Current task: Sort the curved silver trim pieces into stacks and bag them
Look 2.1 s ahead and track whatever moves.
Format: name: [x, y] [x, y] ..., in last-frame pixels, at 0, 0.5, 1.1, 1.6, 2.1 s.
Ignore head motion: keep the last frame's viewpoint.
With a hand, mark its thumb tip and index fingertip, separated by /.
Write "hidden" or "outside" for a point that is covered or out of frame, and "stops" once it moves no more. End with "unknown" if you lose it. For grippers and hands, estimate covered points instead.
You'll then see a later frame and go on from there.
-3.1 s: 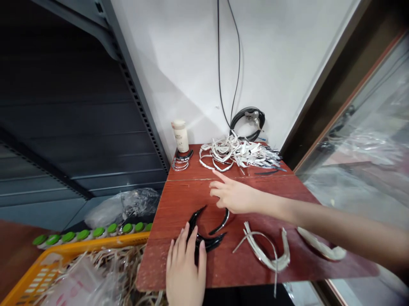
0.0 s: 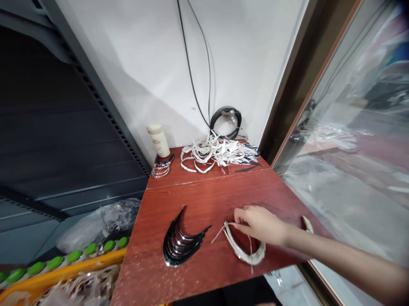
curved silver trim piece: [238, 225] [237, 191] [235, 230] hidden hidden
stack of curved silver trim pieces: [248, 257] [248, 257] [248, 257] [249, 257] [245, 249]
right hand: [237, 223]/[239, 225] [236, 185]/[233, 193] [245, 230]/[247, 233] [226, 238]/[230, 240] [174, 259]/[171, 252]

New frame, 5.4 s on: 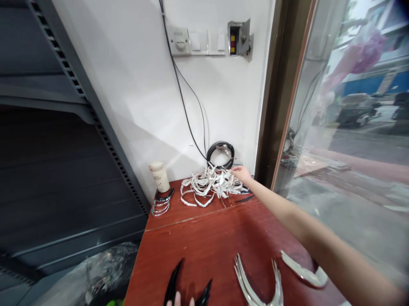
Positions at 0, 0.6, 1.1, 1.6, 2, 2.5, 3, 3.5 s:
curved silver trim piece: hidden [234, 180] [258, 254] [255, 266] [255, 266] [255, 266] [255, 266] [242, 244]
stack of curved silver trim pieces: [261, 302] [261, 302] [261, 302] outside outside outside outside outside
right hand: [229, 170]/[230, 171] [238, 180]/[234, 177] [276, 263]/[269, 269] [261, 287]/[246, 279] outside outside [242, 296]/[241, 301] [245, 239]/[243, 246]

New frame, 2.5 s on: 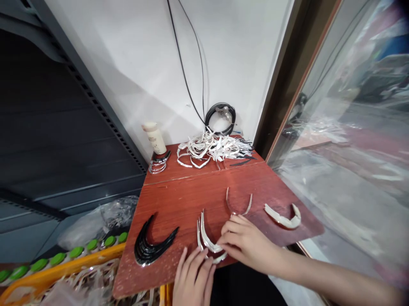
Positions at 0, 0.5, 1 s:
curved silver trim piece: [238, 214] [238, 214] [228, 196]
left hand: [207, 268]/[213, 260] [208, 264]/[214, 254] [211, 261]/[212, 246]
right hand: [222, 248]/[219, 250] [224, 232]/[222, 235] [232, 192]/[230, 198]

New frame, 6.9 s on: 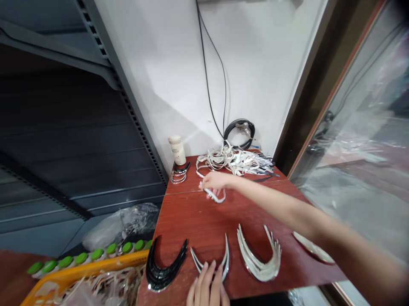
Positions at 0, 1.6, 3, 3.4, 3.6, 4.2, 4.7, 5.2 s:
curved silver trim piece: [216, 199] [208, 250] hidden hidden hidden hidden hidden hidden
curved silver trim piece: hidden [209, 200] [208, 252] stops
curved silver trim piece: hidden hidden hidden [237, 166] [256, 194] [255, 233] stops
left hand: [214, 281]/[221, 267] [217, 279]/[216, 260] unknown
right hand: [201, 187]/[204, 191] [218, 203]/[215, 201] [221, 158]/[220, 159] [239, 171]/[236, 164] [257, 190]/[256, 173] [262, 240]/[257, 233] stops

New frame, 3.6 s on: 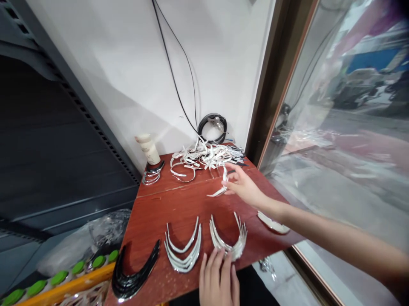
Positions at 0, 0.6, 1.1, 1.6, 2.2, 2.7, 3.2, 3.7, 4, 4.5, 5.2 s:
curved silver trim piece: [223, 187] [225, 224] [225, 224] [225, 224] [222, 235] [223, 205] [218, 223] [222, 232] [214, 209] [220, 222] [224, 240]
left hand: [228, 267]/[231, 254] [225, 269]/[227, 259] [229, 269]/[232, 260] [235, 269]/[236, 257] [236, 264]/[233, 250] stops
right hand: [222, 183]/[223, 167] [230, 229]/[227, 223] [229, 230]/[225, 225] [228, 229]/[225, 225] [229, 238]/[228, 240] [225, 201]/[227, 206] [207, 220]/[208, 217] [226, 239]/[223, 230] [218, 212]/[216, 215] [233, 219]/[238, 215] [228, 242]/[231, 245]

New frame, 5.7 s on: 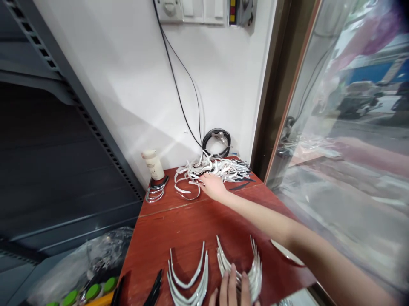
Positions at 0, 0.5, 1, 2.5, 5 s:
curved silver trim piece: hidden [217, 178] [234, 213] [237, 258] hidden
right hand: [202, 187]/[201, 185] [219, 175]/[218, 180] [251, 212]/[240, 200] [239, 252]/[241, 260] outside

